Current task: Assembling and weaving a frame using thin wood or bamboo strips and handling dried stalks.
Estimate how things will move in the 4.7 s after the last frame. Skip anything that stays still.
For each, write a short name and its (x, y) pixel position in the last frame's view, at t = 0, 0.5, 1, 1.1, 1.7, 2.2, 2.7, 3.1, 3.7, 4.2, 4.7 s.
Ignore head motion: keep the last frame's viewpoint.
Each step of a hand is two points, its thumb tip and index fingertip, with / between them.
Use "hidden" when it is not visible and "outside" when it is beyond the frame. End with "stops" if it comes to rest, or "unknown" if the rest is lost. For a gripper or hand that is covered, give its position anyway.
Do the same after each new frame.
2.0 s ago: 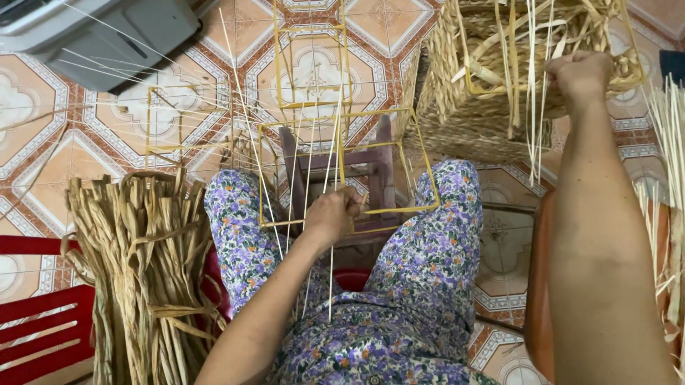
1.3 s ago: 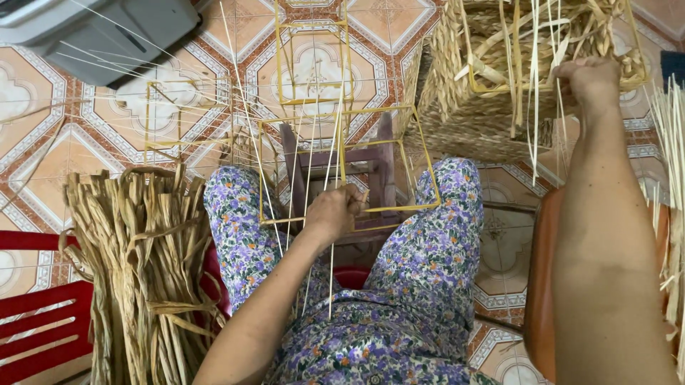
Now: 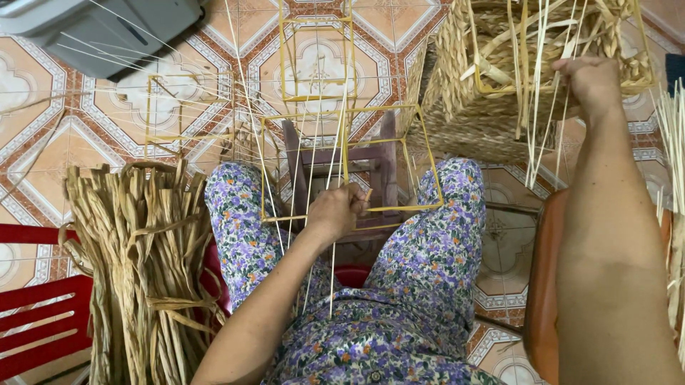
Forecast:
thin pale bamboo strip: (569, 77) (602, 139) (470, 132) (434, 142) (370, 180) (371, 175) (373, 176) (373, 179) (379, 179) (379, 170) (383, 149)
left hand: (366, 203)/(360, 201) (365, 206)/(360, 204) (362, 205)/(360, 198) (361, 204)/(360, 197) (359, 202)/(359, 197) (357, 201)/(355, 190) (358, 202)/(363, 184) (360, 199)/(366, 188) (370, 201)/(367, 199) (368, 205)/(368, 203) (375, 211)/(376, 208)
right hand: (568, 68)/(557, 67) (620, 62)/(600, 61) (512, 114)/(495, 109) (463, 127)/(455, 116) (369, 184)/(366, 176) (381, 219)/(373, 214) (368, 204)/(370, 175) (372, 192)/(371, 181) (371, 210)/(369, 205) (382, 218)/(380, 221) (472, 156)/(464, 154)

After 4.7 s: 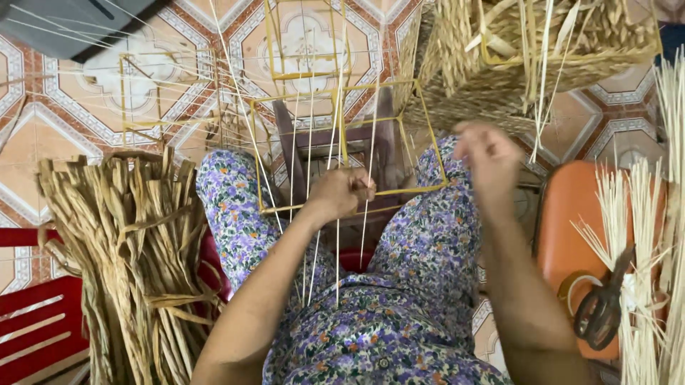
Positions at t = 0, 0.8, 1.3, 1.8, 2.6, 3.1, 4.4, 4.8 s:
thin pale bamboo strip: (375, 128) (370, 106) (370, 125) (368, 150) (367, 150) (365, 153) (365, 146) (359, 146)
flat dried stalk: (528, 59) (520, 16) (553, 95) (482, 186) (457, 184) (454, 172) (419, 115) (375, 206)
left hand: (370, 194)/(370, 190) (368, 191)/(368, 190) (369, 191)/(369, 190) (365, 195)/(366, 188) (364, 191)/(366, 186) (364, 194)/(363, 192) (370, 188)/(359, 176) (367, 174)/(355, 190)
right hand: (468, 130)/(459, 130) (509, 42)/(531, 43) (550, 83)/(542, 87) (440, 183)/(437, 180) (384, 213)/(385, 201) (371, 190)/(374, 188) (380, 195)/(380, 169) (378, 214)/(377, 209)

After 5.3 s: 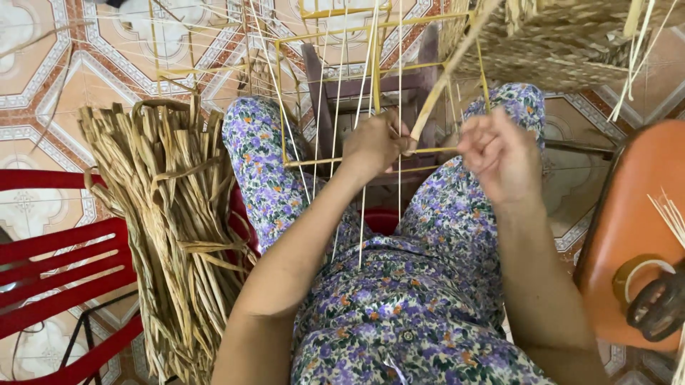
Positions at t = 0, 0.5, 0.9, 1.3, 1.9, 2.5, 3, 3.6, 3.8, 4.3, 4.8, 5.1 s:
thin pale bamboo strip: (400, 96) (389, 101) (385, 92) (408, 64) (417, 50) (417, 31) (406, 77) (399, 84) (401, 87) (397, 81) (397, 85) (403, 81)
flat dried stalk: (455, 59) (418, 164) (461, 167) (412, 84) (414, 84) (408, 94) (409, 94) (396, 73) (392, 71) (404, 104) (417, 148) (436, 155)
thin pale bamboo strip: hidden (678, 15) (678, 15) (678, 15) (678, 15) outside (557, 38) (424, 94) (421, 98) (420, 92) (415, 96) (404, 87)
left hand: (416, 144)/(406, 139) (408, 128)/(401, 152) (407, 146)/(407, 136) (409, 134)/(407, 142) (408, 134)/(409, 139) (406, 140)/(405, 141) (409, 132)/(405, 133) (405, 129)/(406, 128) (405, 129)/(408, 128) (403, 134)/(403, 129) (406, 134)/(413, 137) (409, 131)/(413, 136)
right hand: (485, 117)/(460, 130) (419, 170)/(415, 166) (439, 141)/(424, 147) (504, 195)/(492, 166) unknown

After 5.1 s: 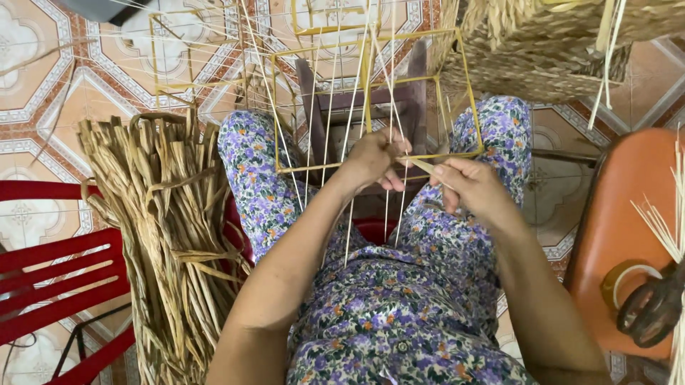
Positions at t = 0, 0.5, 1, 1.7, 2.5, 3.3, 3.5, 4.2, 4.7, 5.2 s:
yellow wire frame: (371, 102) (366, 100) (368, 102) (363, 97) (364, 101) (367, 105) (367, 103) (365, 102) (360, 97) (358, 95)
thin pale bamboo strip: (392, 96) (402, 95) (404, 90) (392, 89) (392, 105) (394, 103) (394, 100) (392, 96) (388, 88) (385, 98)
flat dried stalk: (426, 167) (418, 90) (440, 158) (442, 83) (433, 67) (435, 72) (435, 68) (432, 70) (425, 63) (427, 72)
thin pale bamboo strip: (393, 102) (397, 106) (402, 101) (402, 77) (409, 66) (409, 71) (410, 67) (408, 70) (403, 82) (402, 98)
thin pale bamboo strip: hidden hidden hidden hidden outside outside outside (635, 43) stops
thin pale bamboo strip: hidden hidden hidden hidden (613, 3) (613, 3) (613, 3) outside (626, 26) (442, 97)
left hand: (399, 144)/(403, 148) (408, 147)/(401, 151) (399, 140)/(402, 138) (414, 141)/(415, 141) (414, 142)/(414, 147) (414, 143)/(414, 144) (415, 143)/(414, 142) (415, 143)/(413, 144) (410, 141)/(409, 141) (411, 139)/(410, 135)
right hand: (439, 166)/(432, 179) (425, 171)/(429, 145) (452, 160)/(441, 169) (477, 60)/(452, 78) outside outside outside outside outside (441, 105)/(439, 106)

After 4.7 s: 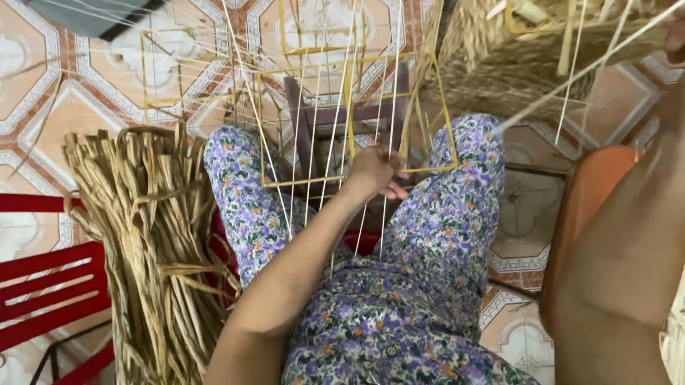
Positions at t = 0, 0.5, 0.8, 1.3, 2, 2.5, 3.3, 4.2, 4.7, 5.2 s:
thin pale bamboo strip: (380, 112) (378, 121) (380, 124) (371, 124) (378, 123) (382, 126) (381, 188) (374, 113) (368, 99) (366, 100)
flat dried stalk: (414, 91) (416, 99) (412, 102) (415, 102) (416, 175) (451, 160) (428, 174) (431, 129) (432, 116) (430, 116)
thin pale bamboo strip: (394, 107) (393, 122) (393, 124) (392, 120) (393, 124) (396, 122) (405, 108) (394, 115) (393, 101) (391, 102)
thin pale bamboo strip: (594, 64) (431, 122) (414, 130) (409, 131) (406, 130) (395, 127) (402, 128) (407, 117) (403, 103) (401, 104)
thin pale bamboo strip: (573, 64) (573, 64) (573, 64) (573, 64) (573, 64) (573, 64) (573, 64) (573, 64) (573, 64) (590, 21)
left hand: (400, 162)/(400, 162) (402, 160)/(400, 157) (402, 160)/(402, 158) (401, 159)/(397, 155) (406, 158)/(408, 163) (417, 167)/(409, 160) (403, 162)/(407, 158) (418, 160)/(419, 164) (414, 159)/(413, 161) (413, 159)/(412, 163)
right hand: (677, 29)/(662, 39) (430, 130)/(428, 131) (413, 149)/(413, 150) (437, 167)/(429, 170) (417, 180)/(413, 181) (459, 148)/(435, 149) (441, 176)/(435, 185) (509, 110)/(495, 107) (588, 4)/(589, 11) (582, 8)/(584, 15)

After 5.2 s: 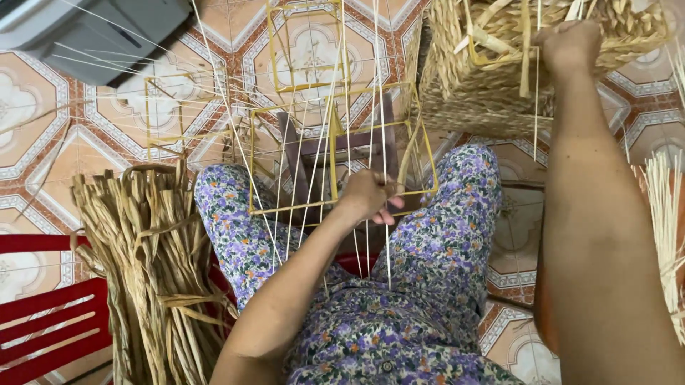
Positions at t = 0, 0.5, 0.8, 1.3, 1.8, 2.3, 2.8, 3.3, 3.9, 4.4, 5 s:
thin pale bamboo strip: (348, 134) (344, 142) (342, 146) (342, 150) (341, 151) (342, 150) (346, 146) (346, 147) (347, 131) stops
flat dried stalk: (410, 144) (403, 122) (401, 122) (393, 123) (398, 124) (402, 188) (444, 193) (403, 133) (396, 109) (404, 129) (399, 125)
thin pale bamboo strip: (371, 134) (365, 142) (355, 146) (360, 150) (355, 147) (358, 145) (363, 147) (361, 147) (362, 131) stops
thin pale bamboo strip: (383, 134) (379, 147) (379, 146) (379, 155) (377, 152) (377, 150) (385, 147) (391, 147) (392, 130) (407, 107) (392, 131)
thin pale bamboo strip: (537, 59) (481, 134) (417, 154) (391, 167) (391, 166) (393, 164) (390, 161) (386, 162) (380, 148) (396, 147) (385, 155)
left hand: (397, 187)/(397, 190) (392, 177)/(395, 179) (390, 176)/(392, 170) (392, 174)/(393, 174) (388, 176)/(384, 170) (389, 177)/(397, 177) (397, 182)/(398, 173) (400, 174)/(396, 175) (398, 171)/(400, 173) stops
right hand: (544, 35)/(547, 41) (579, 52)/(578, 64) (442, 104)/(444, 105) (398, 160)/(400, 160) (416, 162)/(412, 166) (394, 192)/(389, 186) (431, 175)/(423, 184) (418, 199)/(415, 181) (392, 144)/(392, 142) (417, 81)/(413, 79) (442, 28)/(435, 30)

